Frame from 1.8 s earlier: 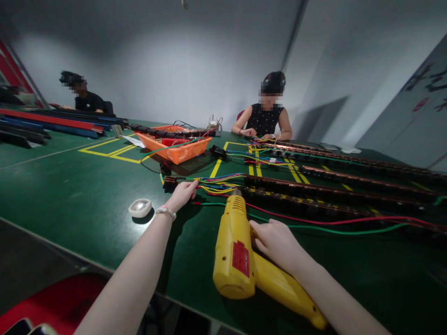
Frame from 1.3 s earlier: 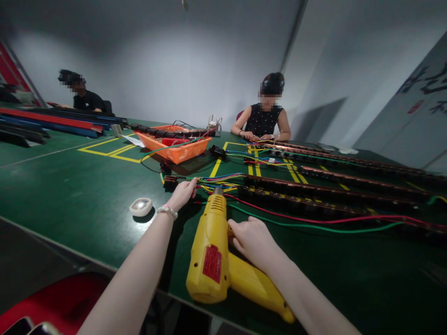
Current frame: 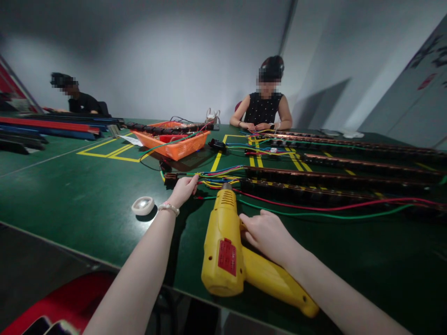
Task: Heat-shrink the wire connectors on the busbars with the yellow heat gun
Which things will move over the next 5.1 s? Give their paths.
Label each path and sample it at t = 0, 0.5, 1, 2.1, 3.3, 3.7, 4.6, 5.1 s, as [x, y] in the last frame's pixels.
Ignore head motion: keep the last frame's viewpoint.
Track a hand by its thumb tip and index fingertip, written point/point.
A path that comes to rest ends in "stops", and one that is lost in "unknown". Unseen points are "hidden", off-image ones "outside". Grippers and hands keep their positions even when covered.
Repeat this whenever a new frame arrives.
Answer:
yellow heat gun: [230, 251] [243, 244] [221, 250] [200, 256] [240, 239] [230, 246] [190, 247] [217, 254]
left hand: [199, 175]/[194, 192] [199, 174]/[196, 190] [199, 173]/[201, 185] [203, 180]/[204, 182] [199, 176]/[194, 190] [198, 175]/[194, 190] [197, 172]/[194, 186] [197, 175]/[194, 190]
right hand: [245, 228]/[243, 227] [256, 224]/[254, 223] [236, 227]/[235, 225] [215, 231]/[217, 225] [253, 220]/[253, 219] [244, 225]/[243, 223] [208, 225]/[211, 221] [232, 231]/[234, 228]

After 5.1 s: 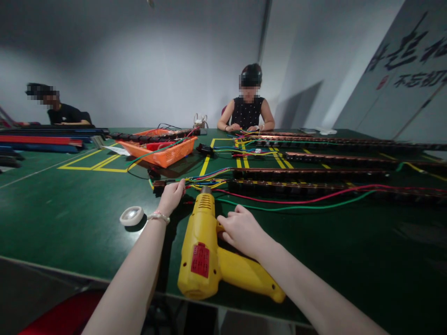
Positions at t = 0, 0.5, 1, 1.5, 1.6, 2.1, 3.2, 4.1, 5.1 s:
yellow heat gun: [207, 255] [233, 239] [213, 251] [182, 253] [181, 253] [195, 255] [231, 242] [180, 250] [225, 241]
right hand: [221, 231]/[222, 228] [245, 221]/[245, 222] [226, 229]/[227, 227] [199, 230]/[202, 225] [198, 230]/[201, 225] [210, 231]/[212, 227] [242, 222]/[242, 223] [197, 229]/[200, 224] [238, 223]/[239, 222]

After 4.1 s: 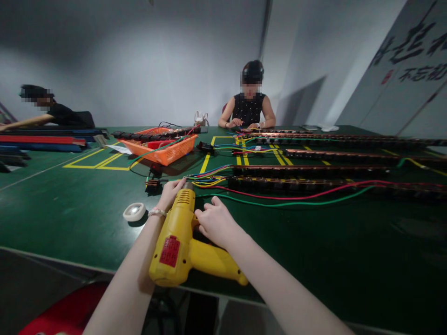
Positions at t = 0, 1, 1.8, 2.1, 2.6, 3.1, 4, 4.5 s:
yellow heat gun: [181, 245] [224, 236] [227, 247] [228, 251] [228, 253] [227, 256] [215, 255] [207, 250]
left hand: [188, 179]/[183, 191] [189, 182]/[188, 194] [209, 195]/[202, 206] [208, 202]/[201, 208] [200, 194]/[200, 188] [200, 197]/[204, 190] [197, 186]/[197, 187] [197, 185]/[196, 186]
right hand: [197, 225]/[200, 220] [237, 219]/[238, 218] [236, 223]/[238, 223] [235, 227]/[237, 226] [237, 230]/[238, 229] [235, 230]/[235, 228] [224, 230]/[223, 227] [219, 226]/[218, 223]

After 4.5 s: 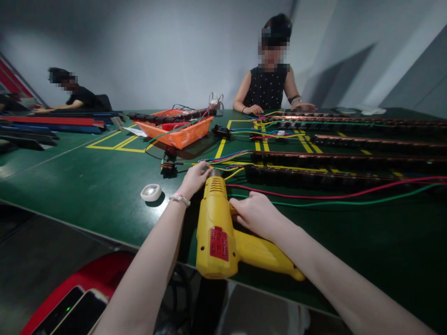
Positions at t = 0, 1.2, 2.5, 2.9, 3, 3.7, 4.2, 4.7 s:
yellow heat gun: [223, 236] [233, 226] [243, 224] [223, 223] [216, 221] [230, 224] [256, 226] [256, 228]
right hand: [236, 214]/[235, 211] [244, 208]/[243, 205] [256, 204]/[241, 171] [238, 204]/[223, 171] [233, 203]/[219, 170] [243, 205]/[229, 172] [268, 206]/[251, 173] [266, 205]/[249, 172]

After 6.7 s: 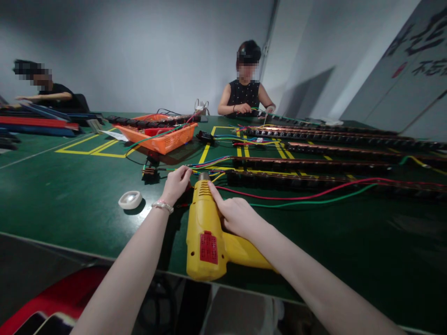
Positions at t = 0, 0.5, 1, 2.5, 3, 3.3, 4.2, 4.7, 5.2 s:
yellow heat gun: [212, 239] [196, 233] [222, 227] [217, 230] [221, 233] [212, 237] [222, 229] [232, 230] [204, 236]
bundle of coloured busbar wires: [212, 174] [210, 175] [204, 176] [202, 176] [202, 175] [206, 172] [203, 176] [204, 176] [209, 175]
right hand: [226, 213]/[209, 181] [216, 211]/[202, 180] [238, 208]/[225, 176] [229, 214]/[219, 183] [233, 215]/[232, 213] [224, 217]/[225, 214] [234, 212]/[234, 210] [244, 213]/[243, 212] [217, 216]/[218, 212]

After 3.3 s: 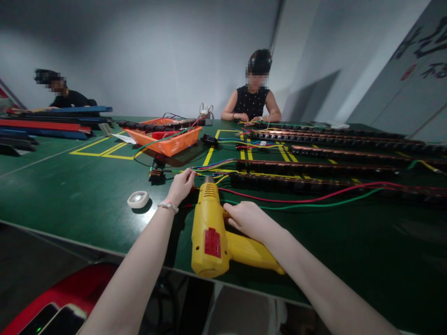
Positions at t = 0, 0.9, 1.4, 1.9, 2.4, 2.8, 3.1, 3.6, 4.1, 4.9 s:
yellow heat gun: [216, 237] [225, 230] [235, 231] [208, 236] [203, 233] [223, 229] [226, 229] [226, 229] [203, 234] [228, 233]
right hand: [228, 218]/[228, 215] [237, 214]/[237, 212] [246, 214]/[246, 214] [220, 217]/[221, 213] [216, 216]/[218, 212] [235, 213]/[235, 212] [237, 213]/[237, 213] [237, 213]/[237, 213] [217, 215]/[217, 212] [239, 216]/[239, 214]

